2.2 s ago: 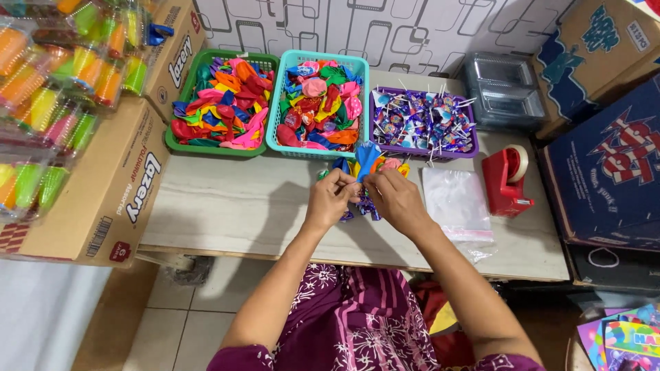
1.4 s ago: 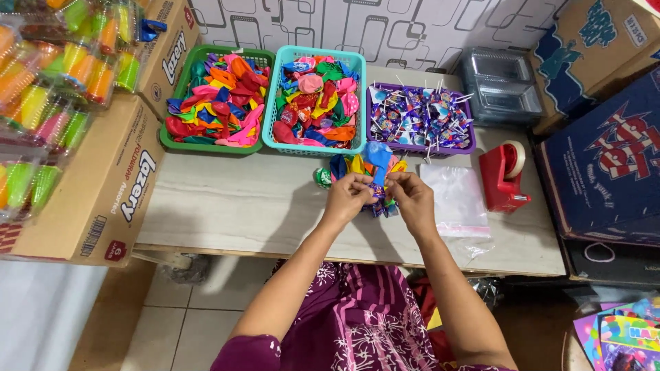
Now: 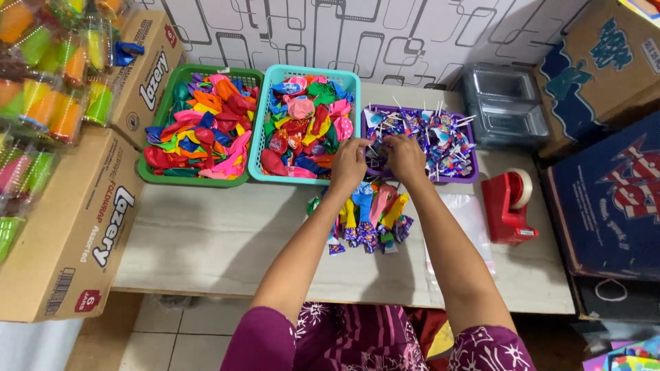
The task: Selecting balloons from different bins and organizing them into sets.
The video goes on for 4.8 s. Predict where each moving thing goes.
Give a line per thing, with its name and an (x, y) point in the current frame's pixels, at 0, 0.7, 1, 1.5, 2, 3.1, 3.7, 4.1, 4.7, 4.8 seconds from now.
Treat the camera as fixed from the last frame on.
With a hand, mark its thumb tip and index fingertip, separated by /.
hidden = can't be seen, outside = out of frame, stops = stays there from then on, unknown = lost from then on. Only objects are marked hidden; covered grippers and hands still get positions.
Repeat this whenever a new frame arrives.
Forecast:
purple-wrapped lollipop: hidden (381, 164) (363, 189) (357, 191) (358, 207) (352, 251) (360, 275) (370, 275) (367, 263) (362, 264)
yellow balloon: hidden hidden hidden hidden hidden (337, 212) (329, 215) (336, 246) (344, 238) (336, 225)
left hand: (359, 151)/(370, 143) (367, 165)/(370, 153) (355, 191)/(356, 183) (299, 153)/(304, 148) (314, 140)/(312, 132) (330, 210)/(338, 193) (350, 240)/(346, 218) (339, 237)/(338, 227) (340, 231)/(339, 222) (337, 227)/(332, 214)
right hand: (389, 149)/(385, 143) (388, 160)/(391, 155) (362, 194)/(366, 185) (356, 193)/(356, 190) (360, 206)/(361, 202) (357, 257)/(358, 245) (361, 279)/(363, 265) (373, 272)/(367, 263) (357, 257)/(356, 257) (359, 257)/(352, 254)

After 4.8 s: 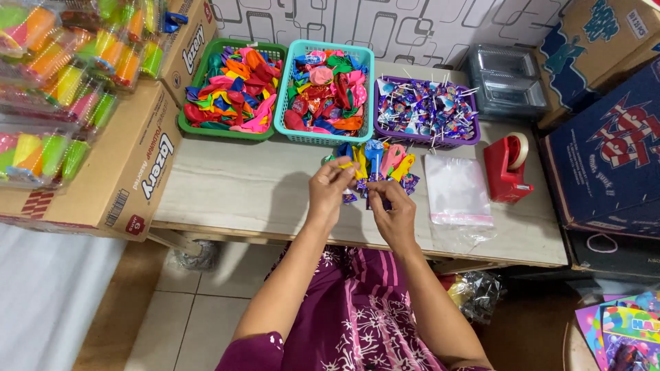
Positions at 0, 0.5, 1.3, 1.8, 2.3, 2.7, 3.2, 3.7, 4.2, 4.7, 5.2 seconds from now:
purple-wrapped lollipop: (375, 194) (359, 199) (363, 190) (362, 192) (362, 187) (365, 190) (368, 192) (362, 189) (356, 198) (360, 199) (383, 168)
yellow balloon: (353, 167) (338, 157) (354, 160) (348, 160) (356, 158) (352, 162) (374, 162) (379, 159) (372, 171) (370, 172) (388, 143)
left hand: (353, 168)/(349, 158) (345, 164)/(337, 147) (357, 178)/(341, 146) (350, 165)/(331, 144) (344, 170)/(322, 152) (363, 184)/(361, 176) (360, 185)/(362, 188) (367, 190)/(362, 177) (355, 191)/(352, 185) (357, 192)/(355, 189) (379, 160)/(378, 155)
right hand: (373, 189)/(367, 184) (358, 204)/(361, 193) (362, 190)/(365, 179) (360, 191)/(365, 184) (367, 186)/(370, 179) (366, 191)/(368, 183) (374, 184)/(375, 178) (372, 182)/(374, 180) (364, 189)/(363, 188) (366, 198)/(370, 193) (386, 162)/(392, 159)

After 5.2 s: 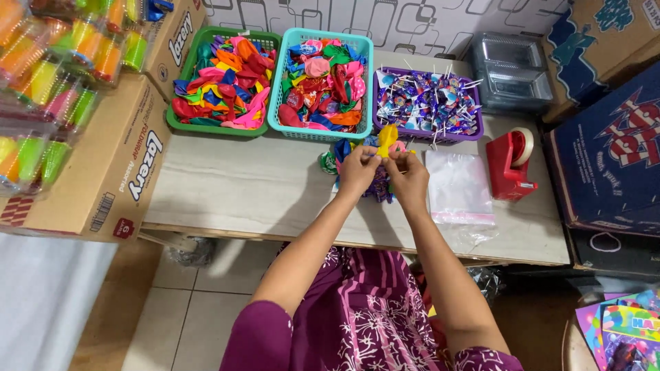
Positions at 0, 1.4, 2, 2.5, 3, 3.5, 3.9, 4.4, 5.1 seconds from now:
purple-wrapped lollipop: hidden hidden (417, 113) (367, 113) (371, 120) (374, 120) (370, 126) (377, 110) (368, 148)
red balloon: hidden hidden hidden hidden hidden (332, 76) (343, 102) (371, 128) (340, 123)
left hand: (377, 156)/(376, 151) (368, 114)/(376, 110) (381, 116)/(384, 110) (363, 110)/(362, 107) (332, 94)/(335, 91) (337, 81)/(333, 83) (350, 101)/(342, 104) (370, 152)/(367, 153) (342, 122)/(344, 119)
right hand: (384, 159)/(390, 156) (413, 124)/(399, 121) (405, 106)/(406, 103) (372, 109)/(372, 102) (373, 114)/(375, 116) (375, 117)/(374, 114) (376, 115)/(367, 111) (376, 107)/(376, 117) (377, 140)/(368, 136)

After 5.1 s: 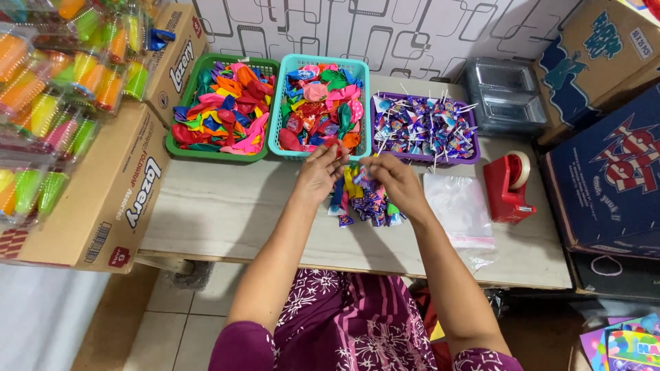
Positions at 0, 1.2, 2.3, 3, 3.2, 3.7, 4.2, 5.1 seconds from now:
purple-wrapped lollipop: (364, 175) (366, 182) (378, 188) (385, 187) (380, 190) (378, 201) stops
red balloon: (336, 148) (348, 153) (370, 157) (384, 155) (386, 160) (386, 176) (385, 178) (381, 172)
left hand: (338, 148)/(340, 145) (356, 161)/(350, 152) (373, 174)/(372, 179) (379, 182)/(377, 175) (375, 183)/(374, 177) (374, 191)/(374, 186) (380, 163)/(377, 163) (374, 155)/(378, 161)
right hand: (373, 167)/(364, 163) (364, 184)/(371, 159) (377, 180)/(382, 176) (393, 176)/(392, 186) (387, 183)/(390, 178) (385, 195)/(386, 196) (378, 195)/(384, 188) (383, 198)/(384, 194)

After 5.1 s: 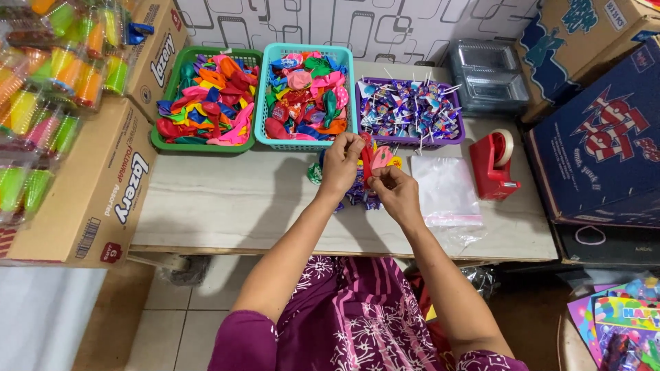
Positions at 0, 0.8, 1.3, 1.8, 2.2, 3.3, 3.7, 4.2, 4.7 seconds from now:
red balloon: (366, 155) (367, 156) (383, 144) (381, 153) (383, 148) stops
purple-wrapped lollipop: hidden hidden hidden hidden hidden hidden (381, 106) (359, 122) (361, 127)
left hand: (358, 138)/(363, 144) (348, 138)/(355, 144) (376, 152)/(365, 140) (358, 167)/(357, 156) (366, 168)/(360, 155) (351, 117)/(358, 112) (348, 119)/(355, 114) (357, 131)/(357, 125) (328, 118)/(327, 118)
right hand: (370, 181)/(371, 177) (372, 175)/(374, 169) (377, 163)/(381, 158) (375, 174)/(379, 168) (372, 169)/(380, 156) (374, 128)/(374, 123) (378, 106)/(379, 106) (359, 120)/(360, 118) (364, 124)/(360, 121)

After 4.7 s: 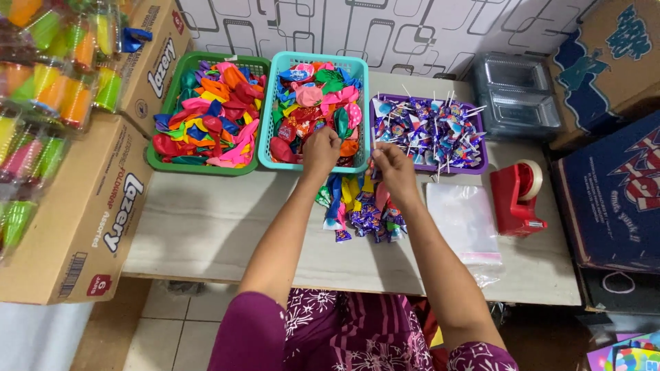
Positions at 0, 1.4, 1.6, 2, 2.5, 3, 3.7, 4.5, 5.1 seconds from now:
purple-wrapped lollipop: (374, 155) (367, 216) (371, 227) (376, 238) (373, 233) (373, 240) (373, 248) (366, 253) (363, 246)
dark green balloon: (340, 122) (355, 183) (360, 190) (351, 194) (348, 199) (352, 202) (382, 212) (376, 207) (376, 205)
left hand: (338, 140)/(337, 139) (364, 204)/(360, 186) (371, 218)/(366, 200) (351, 193)/(348, 186) (371, 221)/(365, 218) (363, 227)/(359, 219) (366, 240)/(372, 239) (358, 252)/(360, 249) (361, 240)/(354, 232)
right hand: (377, 152)/(373, 147) (366, 220)/(371, 201) (369, 226)/(371, 212) (371, 238)/(374, 228) (373, 240)/(379, 224) (377, 244)/(382, 222) (375, 250)/(377, 233) (371, 241)/(372, 238) (368, 237)/(368, 232)

